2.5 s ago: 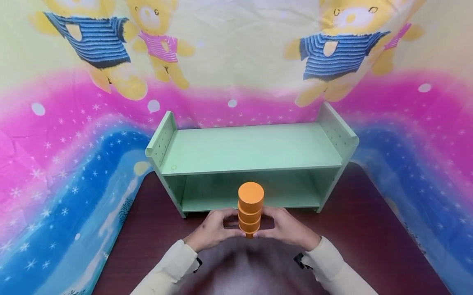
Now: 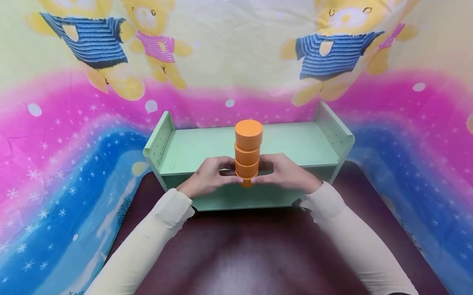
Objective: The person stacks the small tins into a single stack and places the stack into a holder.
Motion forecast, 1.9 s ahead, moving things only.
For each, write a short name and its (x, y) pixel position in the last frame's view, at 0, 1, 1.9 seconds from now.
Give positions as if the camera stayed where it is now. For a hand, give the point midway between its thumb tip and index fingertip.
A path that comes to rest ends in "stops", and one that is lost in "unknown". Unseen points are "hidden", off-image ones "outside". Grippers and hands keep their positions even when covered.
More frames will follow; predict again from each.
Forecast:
stack of small orange tins: (248, 152) (246, 136) (245, 133)
left hand: (246, 174) (246, 155) (246, 152)
right hand: (251, 174) (250, 157) (250, 153)

